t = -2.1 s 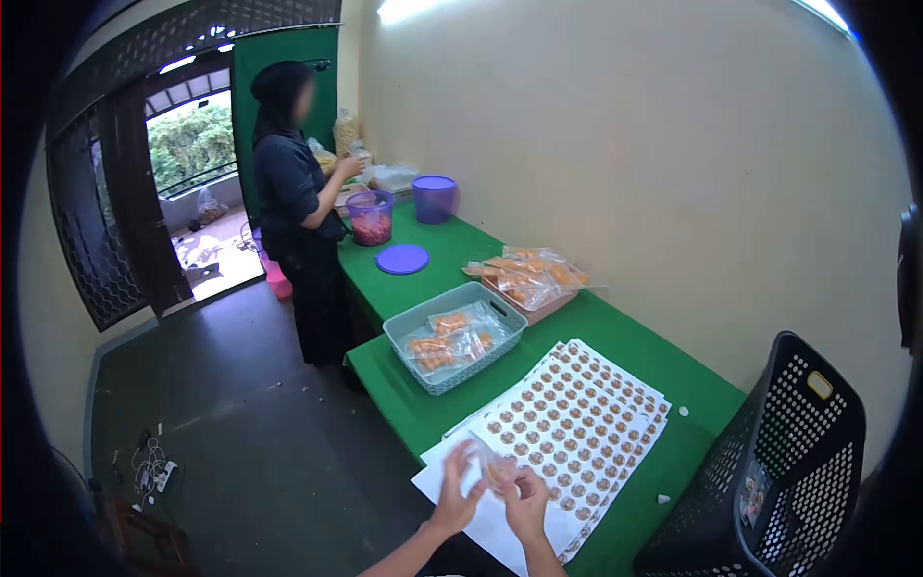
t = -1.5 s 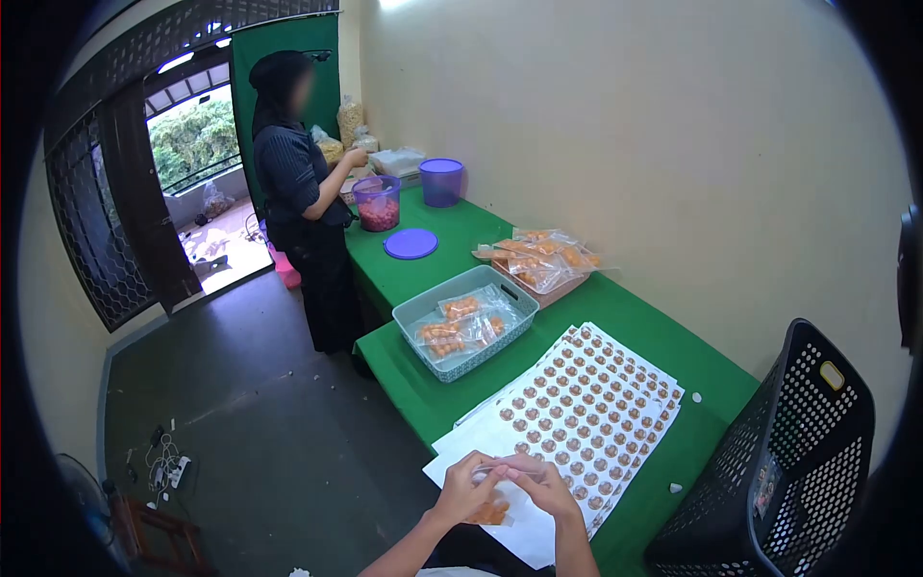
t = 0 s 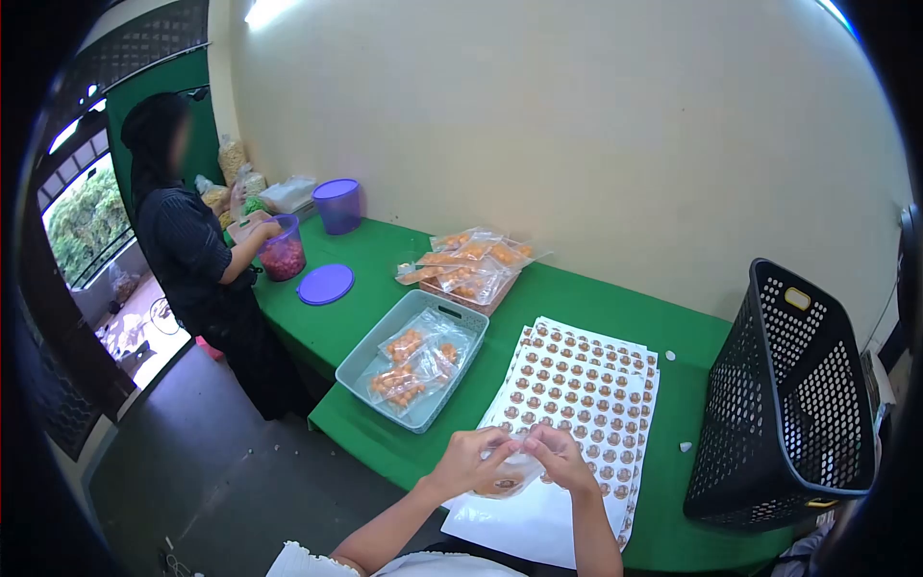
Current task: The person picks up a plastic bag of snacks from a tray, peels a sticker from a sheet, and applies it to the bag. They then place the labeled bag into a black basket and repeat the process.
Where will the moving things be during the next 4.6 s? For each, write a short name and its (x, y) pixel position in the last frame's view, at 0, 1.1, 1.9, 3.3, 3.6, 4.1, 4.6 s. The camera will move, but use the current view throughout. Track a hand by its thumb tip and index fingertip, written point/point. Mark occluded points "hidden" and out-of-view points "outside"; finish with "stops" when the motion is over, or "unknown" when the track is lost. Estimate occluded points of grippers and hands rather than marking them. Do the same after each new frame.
clear zip bag of orange snacks: (505, 470) (612, 396) outside (821, 532) (869, 446) (788, 459) (753, 482)
left hand: (518, 448)/(512, 445) (604, 430)/(601, 396) outside (818, 536)/(814, 534) unknown
right hand: (527, 445)/(528, 445) (657, 381)/(664, 400) outside unknown

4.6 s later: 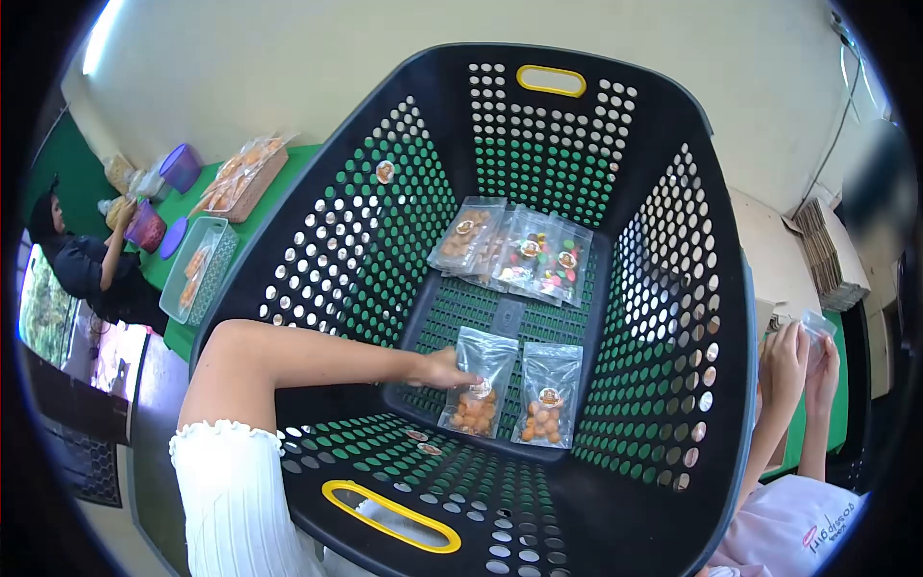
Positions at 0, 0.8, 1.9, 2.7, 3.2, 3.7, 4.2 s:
clear zip bag of orange snacks: (193, 262) (193, 262) (193, 262) (200, 256) (159, 255) (154, 281) (133, 271)
round brown logo sticker: hidden hidden hidden hidden (238, 335) (255, 340) (123, 278)
left hand: (487, 383)/(474, 372) (136, 518)/(119, 499) (126, 441)/(128, 439) (196, 266)/(197, 247) (156, 275)/(164, 264) (146, 298)/(156, 285) (130, 278)/(139, 269)
right hand: outside outside (193, 362)/(213, 358) (186, 346)/(203, 347) (238, 340)/(239, 336) (254, 339)/(259, 343) (123, 276)/(125, 275)

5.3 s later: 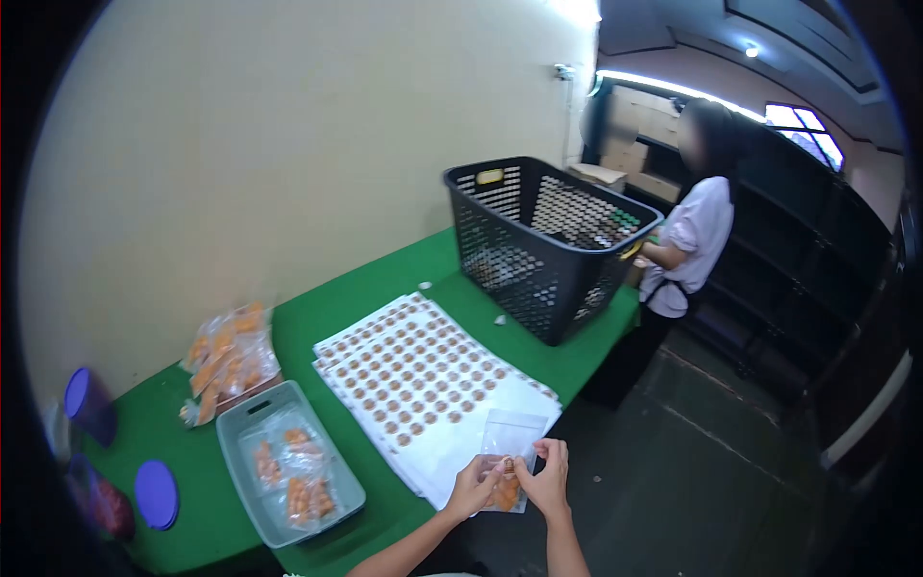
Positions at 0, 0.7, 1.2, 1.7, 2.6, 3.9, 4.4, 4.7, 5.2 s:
clear zip bag of orange snacks: (509, 462) (593, 472) (636, 441) (671, 364) (645, 332) (559, 416) (551, 388) (548, 383) (558, 364)
round brown logo sticker: (506, 466) (591, 475) (635, 445) (672, 367) (649, 335) hidden (557, 391) (552, 387) (563, 369)
left hand: (500, 465)/(501, 462) (593, 475)/(588, 470) (638, 443)/(632, 440) (674, 360)/(667, 363) (657, 331)/(647, 331) (533, 392)/(530, 398) (541, 376)/(539, 373) (537, 361)/(527, 369) (536, 363)/(531, 375)
right hand: (517, 463)/(531, 452) (595, 475)/(595, 470) (640, 442)/(632, 448) (678, 361)/(670, 369) (649, 328)/(643, 333) (555, 419)/(545, 418) (548, 374)/(551, 372) (561, 368)/(571, 363) (582, 329)/(587, 328)

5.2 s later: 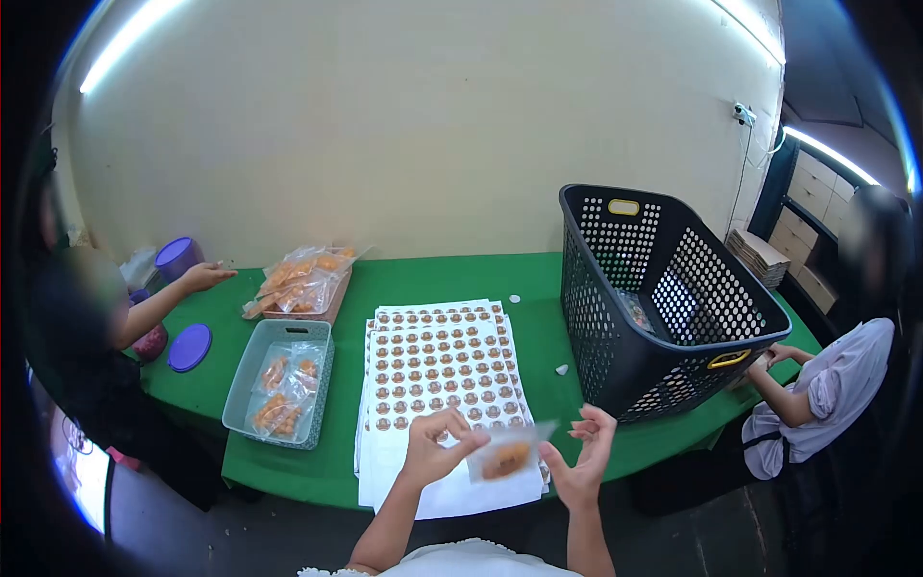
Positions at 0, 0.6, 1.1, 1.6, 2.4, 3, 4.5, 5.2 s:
clear zip bag of orange snacks: (509, 453) (484, 435) (495, 457) (496, 451) (518, 472) (563, 468) (617, 383) hidden
round brown logo sticker: (508, 462) hidden hidden hidden (518, 484) (557, 479) (617, 382) hidden
left hand: (481, 435)/(461, 443) (469, 439)/(488, 425) (483, 456)/(481, 450) (517, 469)/(500, 426) (505, 468)/(493, 452) (546, 483)/(544, 467) (661, 336)/(653, 347) (426, 540)/(422, 526)
right hand: (554, 434)/(564, 436) (502, 474)/(513, 438) (519, 460)/(524, 461) (518, 462)/(503, 447) (529, 450)/(537, 458) (566, 484)/(563, 477) (626, 371)/(645, 372) (669, 433)/(683, 421)

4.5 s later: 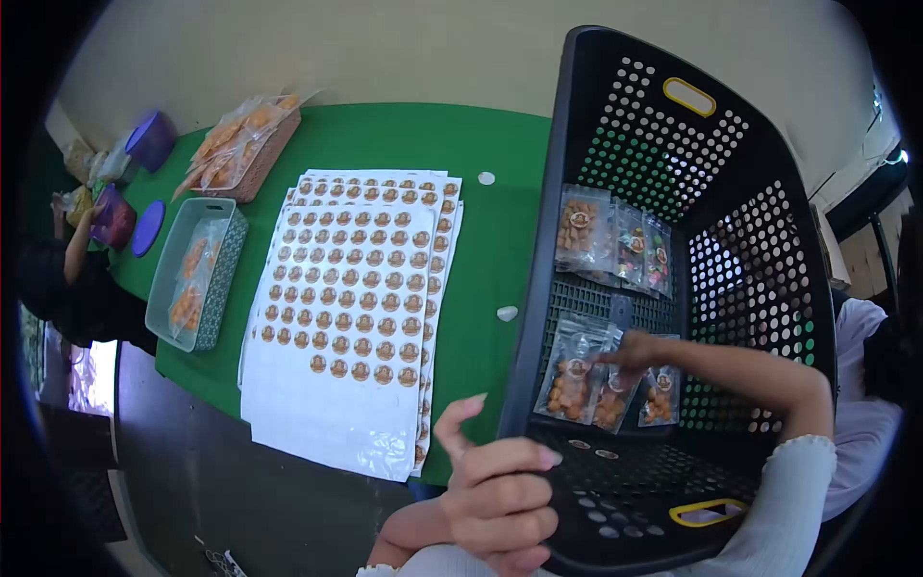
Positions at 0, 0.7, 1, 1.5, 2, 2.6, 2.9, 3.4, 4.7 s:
clear zip bag of orange snacks: (187, 304) (187, 304) (187, 304) (187, 304) (187, 304) (193, 303) (199, 304) (153, 298) outside
round brown logo sticker: (317, 364) (317, 364) (317, 364) (317, 364) (317, 364) (318, 367) (319, 368) (203, 441) outside
left hand: (538, 562)/(543, 523) (226, 517)/(229, 500) (186, 556)/(181, 540) (170, 535)/(170, 527) (122, 409)/(124, 403) (174, 294)/(175, 284) (188, 302)/(186, 279) (138, 292)/(150, 280) outside
right hand: (595, 363)/(624, 371) outside (307, 385)/(314, 374) (319, 355)/(325, 354) (316, 353)/(321, 351) (316, 364)/(320, 358) (315, 365)/(332, 355) (200, 444)/(204, 451) unknown

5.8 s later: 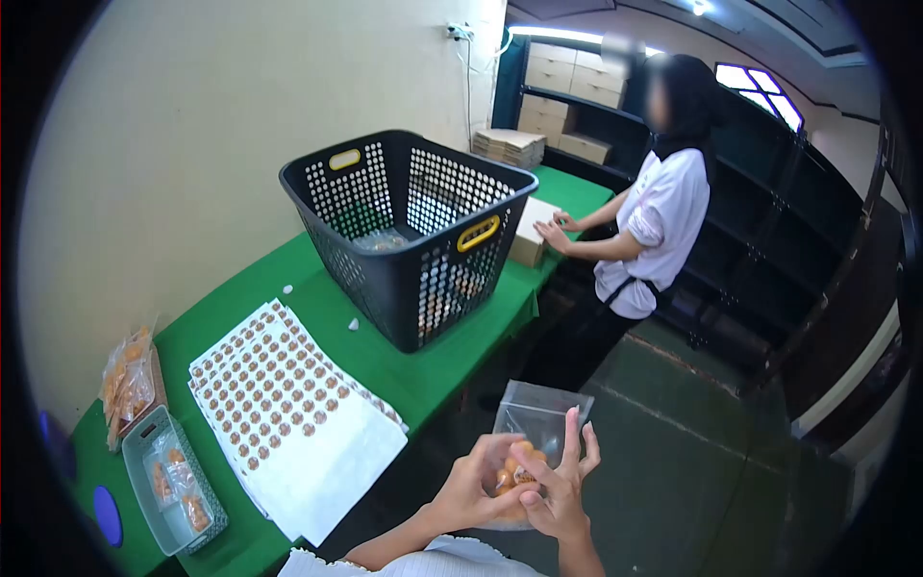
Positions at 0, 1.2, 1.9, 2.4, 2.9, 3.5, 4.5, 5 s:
clear zip bag of orange snacks: (534, 454) (373, 342) (353, 361) (364, 360) (339, 360) (354, 379) (367, 369) (343, 339)
round brown logo sticker: (526, 473) (374, 349) (361, 368) (367, 371) (345, 370) (364, 389) hidden hidden
left hand: (531, 487)/(518, 438) (361, 346)/(364, 349) (360, 378)/(352, 375) (364, 368)/(363, 370) (327, 362)/(325, 360) (342, 378)/(343, 378) (352, 392)/(344, 381) (369, 358)/(342, 345)
right hand: (516, 488)/(508, 455) (374, 345)/(372, 354) (366, 348)/(364, 360) (369, 365)/(372, 366) (345, 367)/(331, 360) (351, 364)/(352, 362) (388, 363)/(380, 356) (363, 361)/(345, 341)

